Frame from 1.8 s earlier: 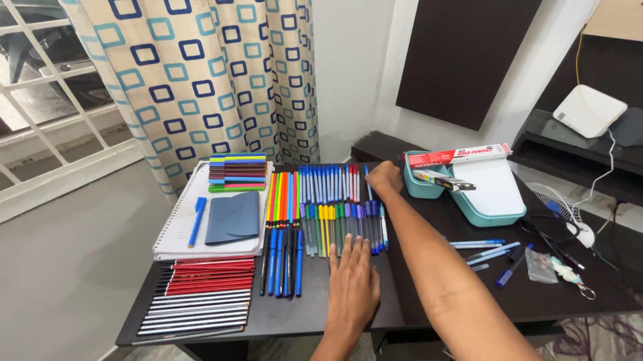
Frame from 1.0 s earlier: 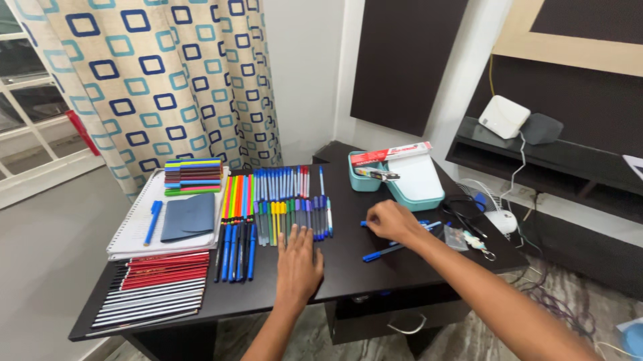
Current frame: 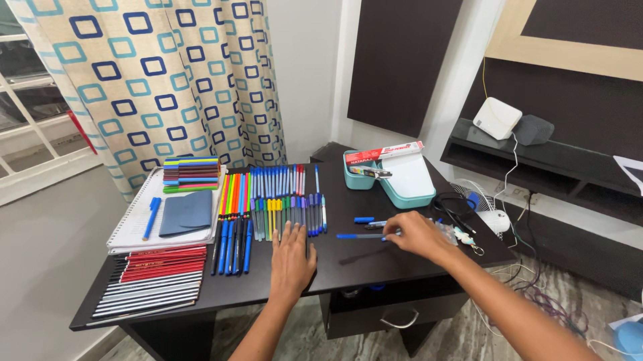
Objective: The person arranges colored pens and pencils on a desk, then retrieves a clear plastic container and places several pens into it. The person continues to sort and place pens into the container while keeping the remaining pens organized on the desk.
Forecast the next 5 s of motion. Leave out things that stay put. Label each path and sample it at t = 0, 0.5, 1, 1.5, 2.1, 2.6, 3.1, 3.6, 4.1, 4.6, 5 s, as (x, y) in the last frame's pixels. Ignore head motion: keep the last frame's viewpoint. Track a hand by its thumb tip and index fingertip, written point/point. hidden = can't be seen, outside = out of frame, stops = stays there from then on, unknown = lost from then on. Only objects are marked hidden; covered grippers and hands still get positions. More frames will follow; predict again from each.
grey pen with blue cap: (362, 237) (319, 213) (313, 214) (314, 212) (314, 208) (314, 206) (313, 215) stops
light blue ballpoint pen: (409, 227) (409, 227) (409, 227) (409, 227) (409, 227) (409, 227) (409, 227) (401, 235) (385, 249) (355, 252) (345, 217)
right hand: (389, 239)/(387, 234) (331, 233)/(334, 228) (311, 222)/(314, 217) (309, 221)/(310, 218) (303, 220)/(306, 220) (307, 219)/(311, 215) (371, 238)/(371, 226) (374, 250)/(378, 246) (364, 262)/(373, 255) (361, 269)/(362, 261) (348, 227)/(348, 227)

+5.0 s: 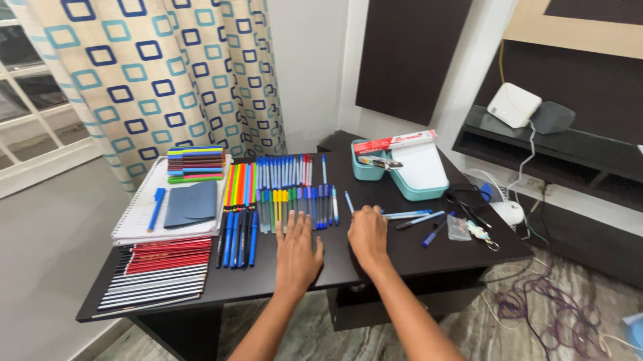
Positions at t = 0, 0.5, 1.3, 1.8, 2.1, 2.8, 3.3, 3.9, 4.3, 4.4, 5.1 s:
light blue ballpoint pen: (353, 210) (343, 178) (327, 166) (319, 165) stops
blue pen cap: (373, 211) (373, 211) (373, 211) (373, 211) (373, 211) (367, 213) (352, 226) (344, 228) (330, 232) stops
light blue pen with blue cap: (407, 214) (407, 214) (407, 214) (407, 214) (407, 214) (407, 214) (407, 214) (419, 214) (372, 212) (368, 211) (358, 205)
translucent grey pen: (403, 218) (403, 218) (403, 218) (403, 218) (403, 218) (403, 218) (403, 218) (381, 216) (379, 212) (378, 211) (374, 203)
left hand: (317, 238)/(306, 215) (317, 239)/(305, 214) (316, 239)/(304, 214) (316, 238)/(304, 215) (316, 239)/(304, 216) (317, 239)/(305, 217) (316, 238)/(305, 217) (315, 249)/(335, 227) (315, 242)/(318, 231) stops
right hand: (355, 219)/(355, 219) (350, 191)/(348, 189) (322, 178)/(322, 176) (316, 178)/(316, 177) (324, 177)/(321, 170) (368, 219)/(367, 205) (356, 232)/(351, 223) (381, 215)/(387, 210) (357, 221)/(356, 216) stops

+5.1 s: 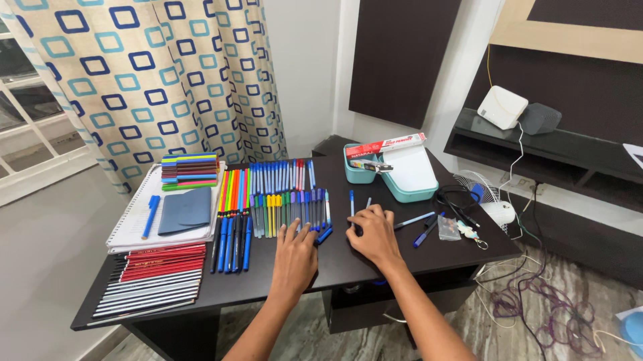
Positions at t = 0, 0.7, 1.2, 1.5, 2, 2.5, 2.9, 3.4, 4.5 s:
light blue pen with blue cap: (352, 208) (334, 185) (320, 172) stops
translucent grey pen: (368, 206) (366, 205) (364, 205) (364, 205) (361, 220) (362, 207) (348, 192) (331, 176) (319, 171)
right hand: (352, 228)/(351, 221) (339, 197)/(335, 194) (324, 184)/(321, 180) (319, 182)/(319, 178) (386, 212)/(361, 202) (383, 212)/(382, 208) (349, 201)/(352, 198) (331, 183)/(334, 182) (338, 183)/(333, 176)

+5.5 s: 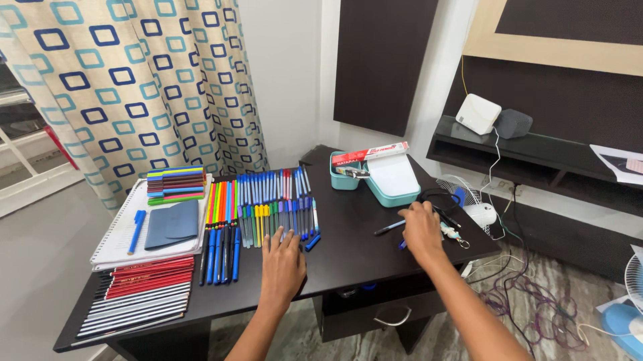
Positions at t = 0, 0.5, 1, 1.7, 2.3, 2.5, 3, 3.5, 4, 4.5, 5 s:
light blue pen with black cap: (395, 226) (368, 228) (328, 204) (308, 179) stops
dark pen with navy cap: (403, 245) (403, 245) (403, 245) (403, 245) (403, 245) (403, 245) (403, 245) (403, 245) (403, 245) (403, 236) (349, 221)
right hand: (408, 228)/(400, 213) (375, 226)/(374, 224) (330, 206)/(332, 205) (312, 184)/(314, 184) (310, 177)/(313, 185) (308, 178)/(312, 188) (322, 189)/(319, 181) (342, 226)/(337, 215) (414, 238)/(399, 224) (410, 234)/(400, 226) (355, 227)/(353, 219)

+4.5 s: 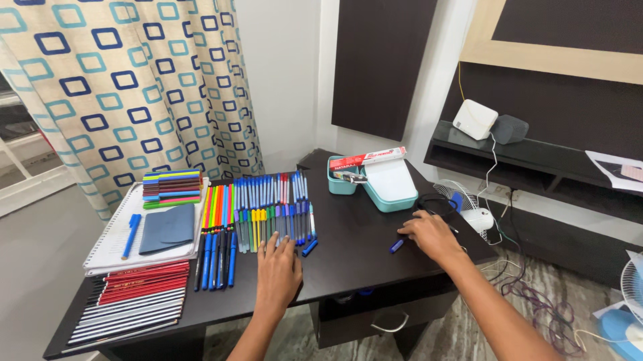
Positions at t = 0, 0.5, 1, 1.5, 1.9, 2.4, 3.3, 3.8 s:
blue pen cap: (309, 247) (309, 247) (309, 247) (309, 247) (309, 247) (309, 247) (311, 249) (328, 243)
dark pen with navy cap: (404, 240) (350, 224) (321, 199) (312, 184) stops
right hand: (410, 237)/(400, 230) (355, 230)/(354, 223) (319, 202)/(322, 200) (312, 189)/(314, 184) (312, 189)/(313, 179) (319, 191)/(317, 185) (330, 226)/(325, 218) (335, 248)/(336, 238)

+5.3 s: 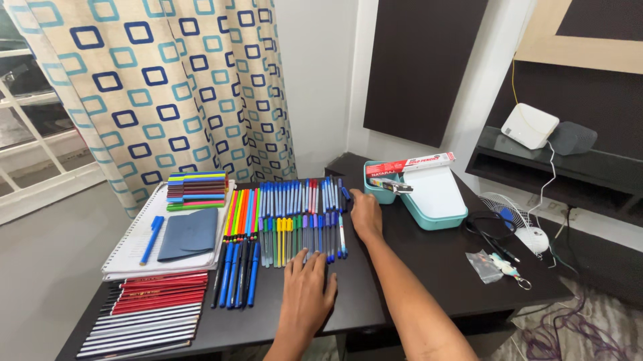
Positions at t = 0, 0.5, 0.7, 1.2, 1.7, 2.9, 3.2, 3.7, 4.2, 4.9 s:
clear plastic bottle with red label: hidden hidden hidden (368, 329) (368, 329) (381, 351) outside (381, 269) (365, 267) (347, 258)
left hand: (332, 275)/(321, 255) (336, 273)/(322, 255) (334, 272)/(321, 254) (330, 270)/(322, 253) (330, 269)/(321, 254) (330, 271)/(317, 251) (332, 270)/(320, 254) (351, 290)/(334, 252) (350, 301)/(337, 256) (349, 290)/(320, 253)
right hand: (357, 199)/(352, 189) (363, 226)/(355, 210) (364, 237)/(356, 223) (409, 284)/(396, 266) (406, 337)/(402, 330) outside/(381, 343) outside/(422, 330) (424, 243)/(413, 238) (402, 250)/(394, 240) (393, 241)/(380, 249)

